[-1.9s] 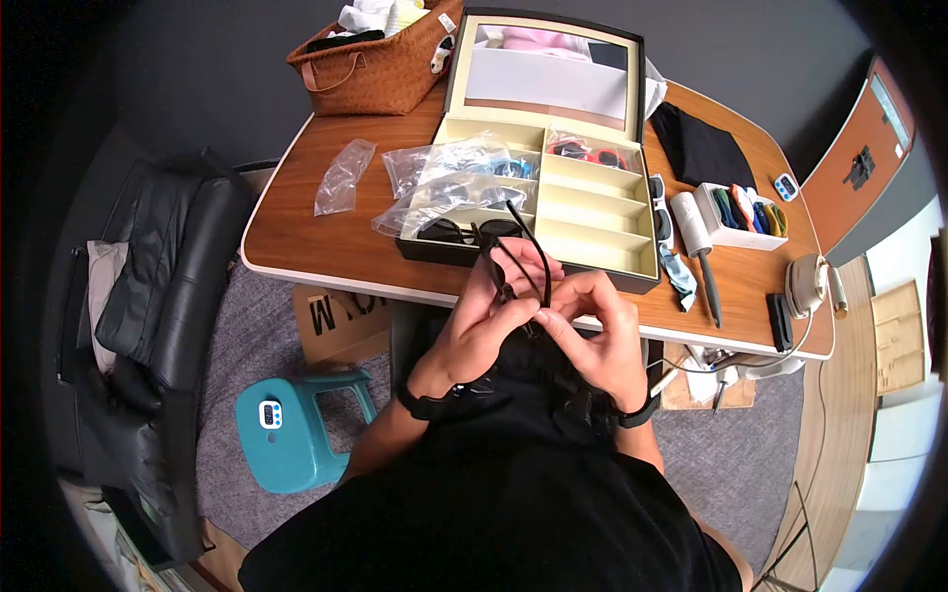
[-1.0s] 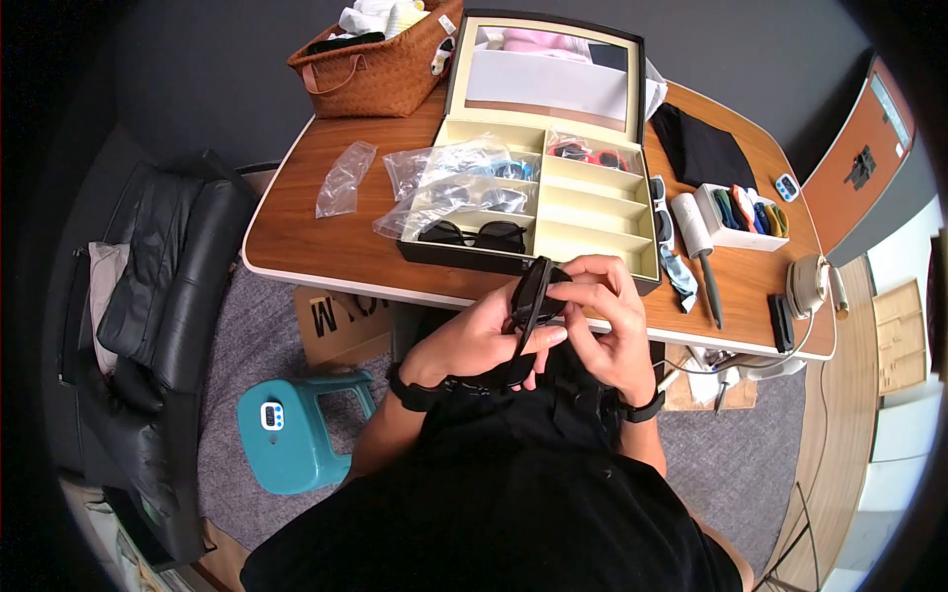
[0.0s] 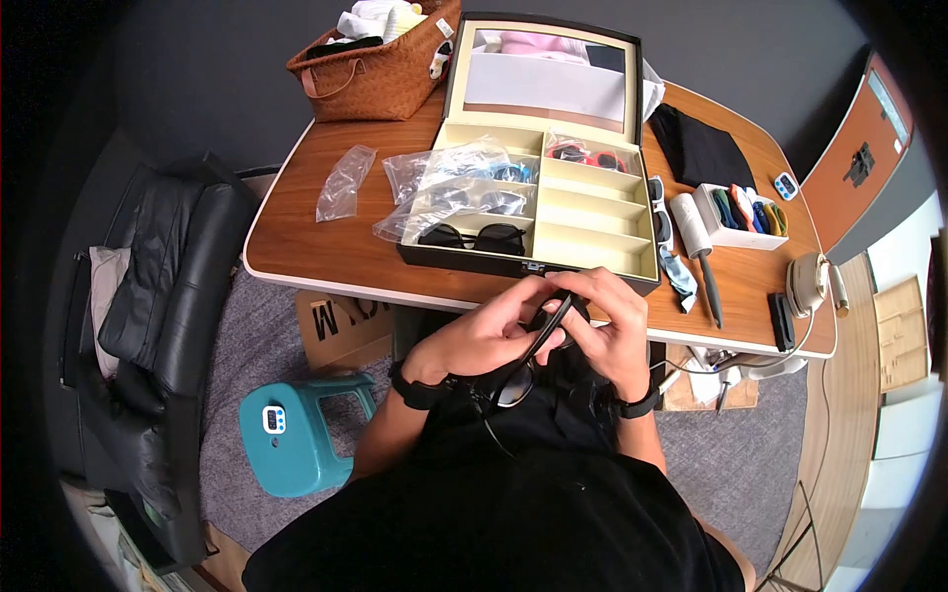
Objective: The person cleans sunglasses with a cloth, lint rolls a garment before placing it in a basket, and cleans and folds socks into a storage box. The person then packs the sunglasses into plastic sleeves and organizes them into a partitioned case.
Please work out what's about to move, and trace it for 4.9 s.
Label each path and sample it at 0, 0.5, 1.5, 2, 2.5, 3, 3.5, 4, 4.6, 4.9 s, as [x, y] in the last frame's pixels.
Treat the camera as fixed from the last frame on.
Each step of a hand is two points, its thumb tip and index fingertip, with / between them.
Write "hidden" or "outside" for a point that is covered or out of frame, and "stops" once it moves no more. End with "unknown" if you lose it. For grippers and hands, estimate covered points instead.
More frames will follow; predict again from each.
black sunglasses: [536, 343] [531, 342] [571, 351] [564, 344] [519, 291] [593, 279] [513, 281] [506, 286] [498, 294] [486, 304]
left hand: [555, 339]/[568, 288] [551, 319]/[558, 290] [559, 328]/[564, 316] [552, 321]/[556, 312] [526, 287]/[528, 268] [462, 243]/[517, 227] [520, 266]/[545, 248] [532, 298]/[543, 239] [548, 312]/[395, 224] [518, 297]/[518, 239]
right hand: [554, 307]/[557, 279] [560, 291]/[559, 268] [553, 291]/[553, 286] [549, 294]/[551, 274] [541, 322]/[540, 281] [603, 300]/[600, 286] [524, 335]/[544, 273] [531, 326]/[535, 281] [530, 334]/[532, 276] [550, 339]/[541, 302]

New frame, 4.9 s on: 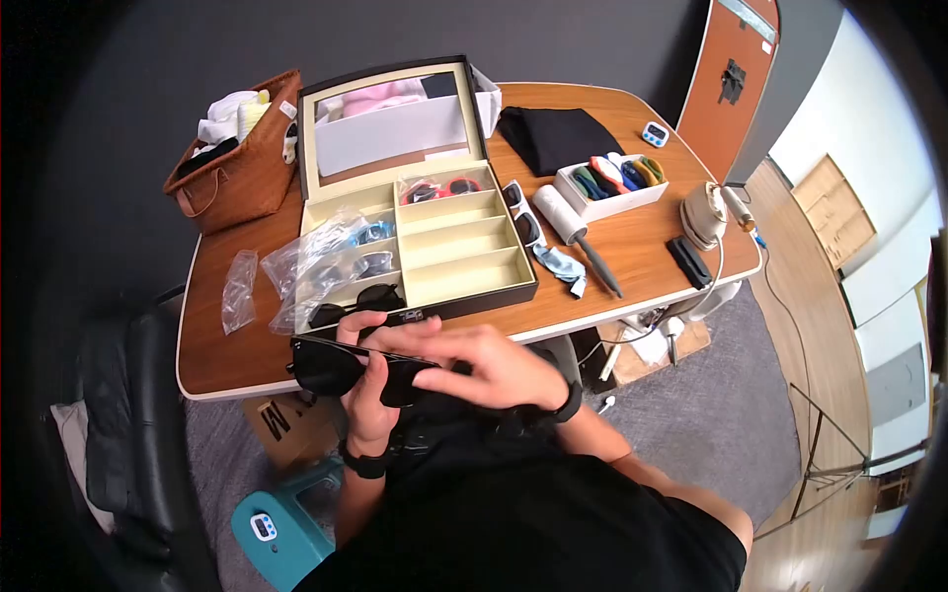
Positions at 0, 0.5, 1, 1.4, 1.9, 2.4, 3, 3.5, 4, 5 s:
black sunglasses: [360, 370] [331, 351] [382, 344] [387, 346] [396, 362] [383, 351] [387, 356] [386, 357] [386, 358] [392, 331]
orange and white sock: [607, 173] [607, 173] [604, 164] [646, 148] [410, 343] [393, 344] [460, 290] [476, 286] [451, 303] [403, 372]
black sock: hidden hidden hidden [559, 207] [541, 219] stops
left hand: [379, 356]/[370, 303] [348, 328]/[362, 328] [405, 335]/[411, 337] [412, 339]/[414, 334] [426, 370]/[434, 355] [412, 343]/[416, 333] [412, 342]/[416, 343] [413, 347]/[417, 348] [412, 348]/[416, 351] [370, 335]/[425, 338]
right hand: [428, 381]/[411, 350] [585, 175]/[600, 166] [601, 162]/[613, 164] [699, 150]/[683, 139] [428, 299]/[429, 297] [404, 346]/[402, 325] [486, 229]/[482, 223] [501, 222]/[497, 216] [476, 245]/[476, 242] [412, 348]/[411, 339]

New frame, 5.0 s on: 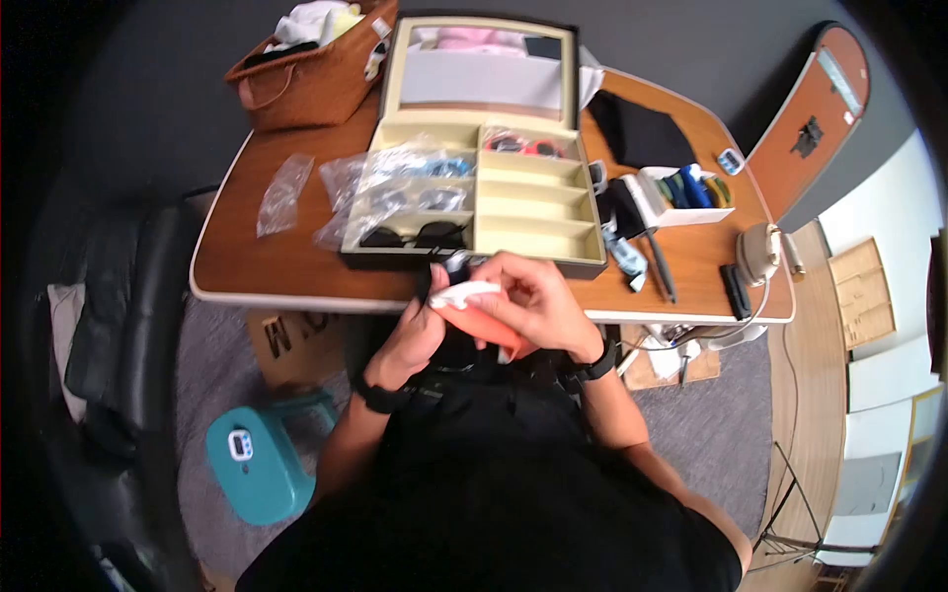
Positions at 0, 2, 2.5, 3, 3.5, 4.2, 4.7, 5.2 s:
black sunglasses: [456, 272] [377, 261] [363, 270] [456, 302] [752, 196] [620, 256] [594, 261] [594, 260]
orange and white sock: [480, 317] [508, 307] [465, 381] [503, 348] [739, 254] [636, 288] [614, 294] [612, 292]
clear plastic sleeve: [381, 212] [381, 212] [381, 212] [381, 212] [381, 212] [381, 212] [394, 189] [425, 200]
left hand: [434, 270]/[486, 288] [397, 292]/[416, 260] [333, 269]/[379, 258] [441, 337]/[449, 282] [405, 277]/[421, 283] [305, 216]/[296, 214] [359, 158]/[355, 165] [372, 220]/[377, 189]
right hand: [479, 295]/[479, 285] [427, 340]/[449, 239] [461, 379]/[460, 371] [502, 322]/[489, 318] [764, 205]/[755, 180] [646, 249]/[627, 243] [620, 255]/[601, 256] [618, 256]/[599, 260]

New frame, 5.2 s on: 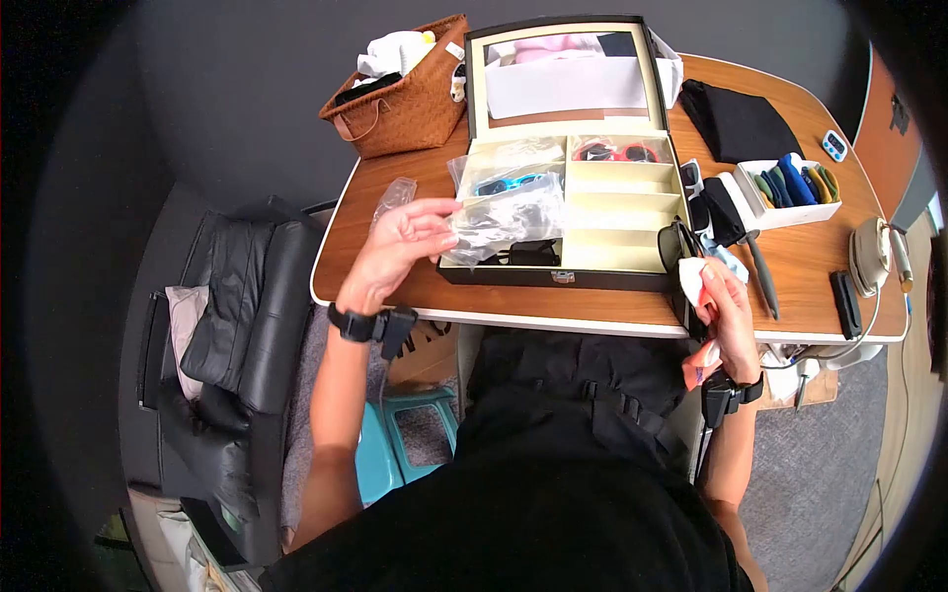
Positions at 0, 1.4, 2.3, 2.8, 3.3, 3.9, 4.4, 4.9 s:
black sunglasses: [681, 272] [593, 316] [583, 296] [569, 294] [553, 299] [556, 306] stops
orange and white sock: [701, 308] [598, 323] [588, 328] [578, 325] [569, 332] stops
clear plastic sleeve: [507, 219] [560, 370] [539, 343] [475, 283] [465, 284] [483, 286] stops
left hand: [454, 241]/[460, 212] [538, 380]/[581, 367] [584, 379]/[586, 342] [536, 318]/[533, 305] [507, 296]/[508, 281] [521, 302]/[526, 291] [521, 300]/[532, 293] [521, 300]/[535, 295]
right hand: [706, 267]/[688, 272] [582, 321]/[583, 291] [573, 329]/[577, 302] [564, 338]/[574, 311] [558, 346]/[568, 321] [556, 354]/[566, 328] [555, 351]/[562, 322] [554, 351]/[562, 321]

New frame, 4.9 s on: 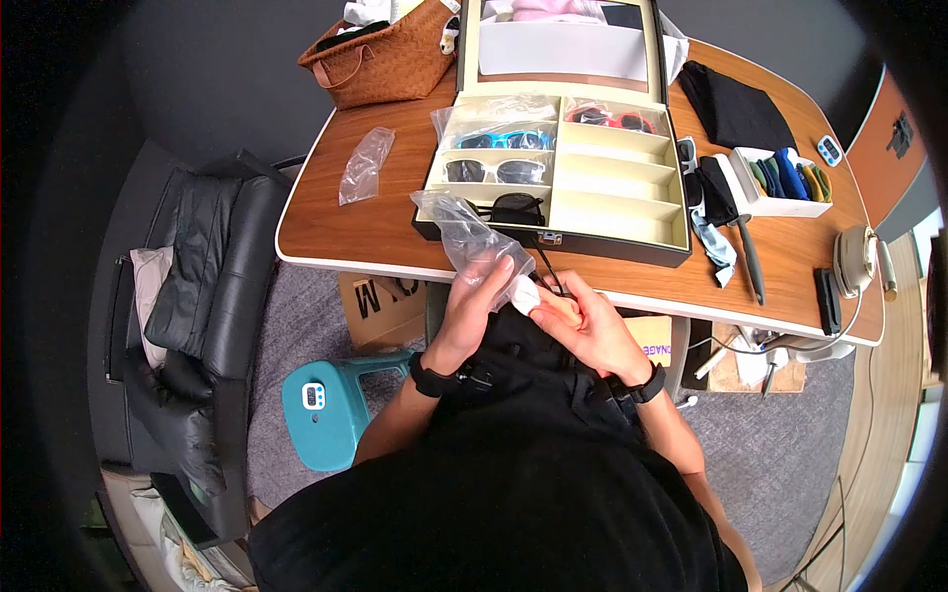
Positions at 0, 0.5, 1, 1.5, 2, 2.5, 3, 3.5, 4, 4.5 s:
black sunglasses: [544, 271] [544, 272] [544, 272] [516, 274] [498, 282] [510, 295] [520, 297] [533, 286] stops
orange and white sock: [548, 302] [548, 302] [549, 303] [561, 324] [567, 322] [568, 328] [577, 320] [578, 309] stops
clear plastic sleeve: [472, 243] [472, 241] [478, 241] [492, 240] [470, 245] [484, 250] [487, 249] [505, 234] stops
left hand: [505, 260]/[519, 256] [504, 260]/[518, 253] [506, 261]/[515, 247] [530, 290]/[527, 248] [523, 295]/[511, 258] [536, 311]/[525, 272] [538, 324]/[529, 275] [541, 315]/[533, 256] [540, 305]/[543, 264] [541, 303]/[544, 266]
right hand: [538, 317]/[547, 285] [538, 319]/[547, 291] [539, 317]/[545, 288] [540, 340]/[538, 300] [539, 320]/[546, 292] [531, 338]/[534, 305] [544, 319]/[542, 308] [557, 304]/[553, 303] [558, 304]/[550, 296] [556, 299]/[552, 295]

